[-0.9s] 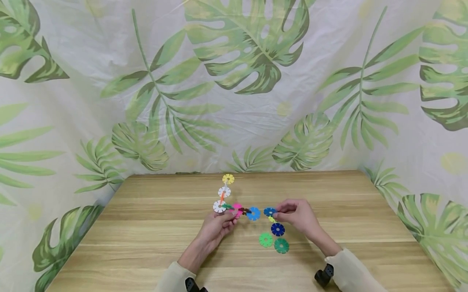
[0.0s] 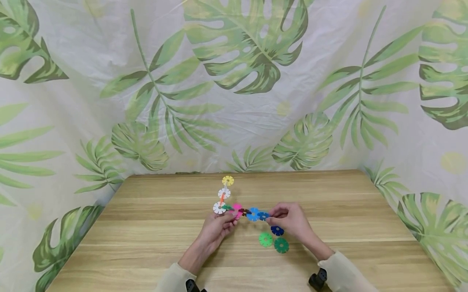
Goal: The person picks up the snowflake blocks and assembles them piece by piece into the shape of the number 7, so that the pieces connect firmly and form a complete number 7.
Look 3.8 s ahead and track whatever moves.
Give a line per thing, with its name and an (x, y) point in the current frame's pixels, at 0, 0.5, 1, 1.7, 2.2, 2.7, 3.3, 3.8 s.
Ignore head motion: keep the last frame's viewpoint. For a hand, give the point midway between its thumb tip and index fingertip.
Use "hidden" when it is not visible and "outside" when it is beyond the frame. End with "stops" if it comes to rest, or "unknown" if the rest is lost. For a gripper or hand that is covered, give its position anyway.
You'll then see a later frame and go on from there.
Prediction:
multicolored snowflake block chain: (238, 211) (237, 212) (238, 212) (234, 208) (231, 208) (224, 206) stops
blue snowflake block: (263, 216) (261, 218) (262, 216) (259, 214) (255, 218) (249, 215) stops
right hand: (258, 217) (256, 220) (257, 219) (253, 217) (250, 219) (266, 224) (265, 217) (266, 215)

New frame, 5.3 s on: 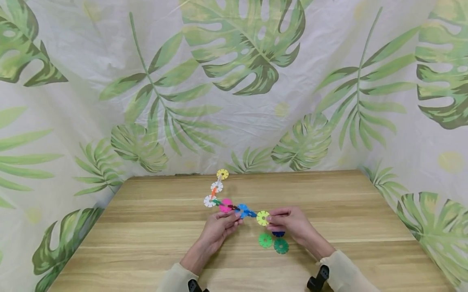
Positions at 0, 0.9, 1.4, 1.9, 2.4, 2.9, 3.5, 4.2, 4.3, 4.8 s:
blue snowflake block: (251, 213) (251, 217) (250, 216) (243, 210) (243, 207) (241, 210) (243, 211) (241, 208) stops
yellow-green snowflake block: (263, 218) (261, 221) (259, 220) (251, 214) (251, 210) (249, 214) (250, 214) stops
navy snowflake block: (278, 234) (278, 234) (278, 234) (278, 234) (278, 234) (278, 229) (280, 229) (268, 214) (267, 214) (264, 210)
left hand: (231, 211) (233, 219) (233, 217) (226, 209) stops
right hand: (258, 216) (255, 220) (254, 218) (253, 213) (263, 224) (266, 225) (271, 228) (262, 214) (262, 214) (259, 212)

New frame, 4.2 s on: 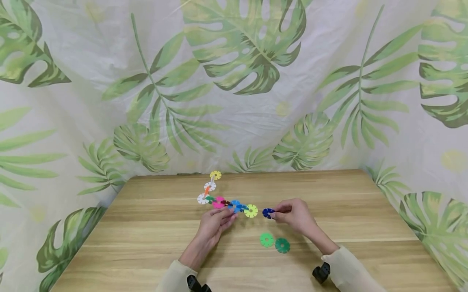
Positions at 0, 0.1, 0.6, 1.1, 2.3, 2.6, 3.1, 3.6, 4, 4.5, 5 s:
multicolored snowflake block chain: (219, 203) (220, 202) (221, 202) (222, 204) (222, 207) (220, 203) (216, 203) (210, 201) stops
navy snowflake block: (268, 213) (268, 213) (265, 210) (264, 213) (264, 213) (261, 210) (257, 214) (253, 212) stops
dark green snowflake block: (282, 245) (282, 245) (282, 245) (282, 245) (282, 245) (282, 245) (282, 245) (281, 244) (281, 244) (282, 243) (273, 234)
left hand: (223, 207) (224, 207) (225, 206) (227, 208) (229, 211) (227, 208) (239, 212) (233, 211) stops
right hand: (263, 213) (263, 213) (260, 211) (258, 215) (258, 217) (256, 213) (252, 218) (270, 241) (272, 244) (273, 243) (269, 231)

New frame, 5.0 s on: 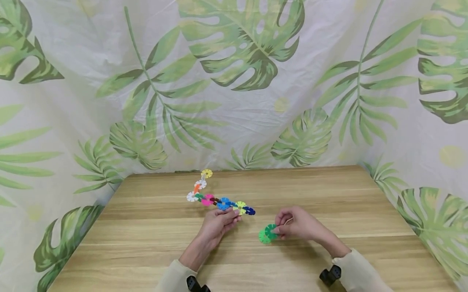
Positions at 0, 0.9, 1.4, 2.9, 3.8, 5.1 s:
dark green snowflake block: (271, 231) (264, 215) (262, 217) (258, 220) (255, 219) (255, 216)
right hand: (267, 228) (258, 213) (257, 215) (251, 217) (255, 233) (259, 234)

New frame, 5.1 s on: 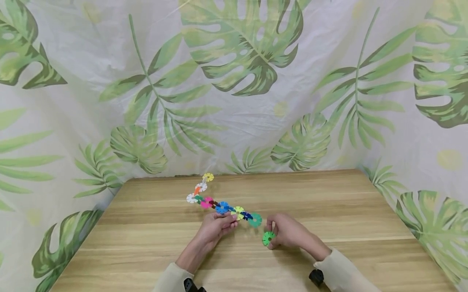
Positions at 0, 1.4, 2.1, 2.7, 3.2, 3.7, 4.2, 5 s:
multicolored snowflake block chain: (207, 203) (206, 203) (204, 203) (206, 201) (204, 198) (206, 196) (215, 195) (247, 206)
blue snowflake block: (230, 210) (230, 209) (228, 206) (229, 207) (229, 204) (230, 203) (237, 208) (257, 233)
yellow-green snowflake block: (238, 213) (238, 211) (236, 208) (237, 209) (237, 207) (238, 205) (244, 213) (261, 243)
navy snowflake block: (247, 217) (247, 214) (245, 210) (246, 212) (246, 210) (247, 208) (251, 218) (265, 257)
dark green snowflake block: (255, 220) (255, 218) (254, 213) (255, 215) (255, 213) (256, 212) (259, 224) (268, 269)
bright green snowflake block: (268, 238) (263, 221) (263, 215) (263, 217) (262, 215) (264, 214) (267, 230) (273, 284)
left hand: (228, 214) (227, 213) (228, 211) (230, 213) (228, 210) (228, 210) (233, 215) (247, 244)
right hand: (260, 238) (258, 222) (259, 217) (259, 218) (258, 218) (258, 218) (256, 215) (243, 214)

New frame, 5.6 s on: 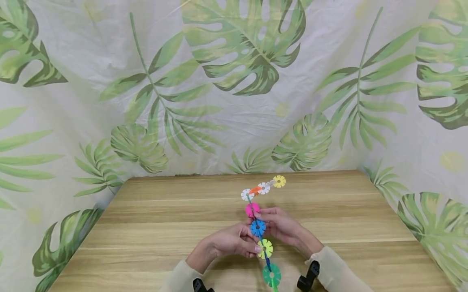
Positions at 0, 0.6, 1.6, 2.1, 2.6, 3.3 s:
multicolored snowflake block chain: (252, 210) (264, 209) (259, 216) (256, 217) (255, 213) (257, 210)
blue snowflake block: (261, 238) (261, 237) (268, 245) (263, 246) (260, 240) (260, 234)
yellow-green snowflake block: (265, 248) (261, 246) (270, 257) (265, 256) (262, 250) (262, 243)
navy snowflake block: (268, 263) (259, 259) (274, 270) (269, 270) (265, 263) (264, 255)
dark green snowflake block: (271, 274) (259, 273) (278, 283) (271, 282) (268, 274) (266, 264)
bright green snowflake block: (275, 286) (259, 285) (283, 290) (274, 290) (271, 283) (268, 275)
left hand: (251, 247) (239, 228) (215, 192) (208, 199) (209, 198) (213, 196)
right hand: (242, 214) (253, 215) (251, 223) (250, 224) (253, 228) (254, 223)

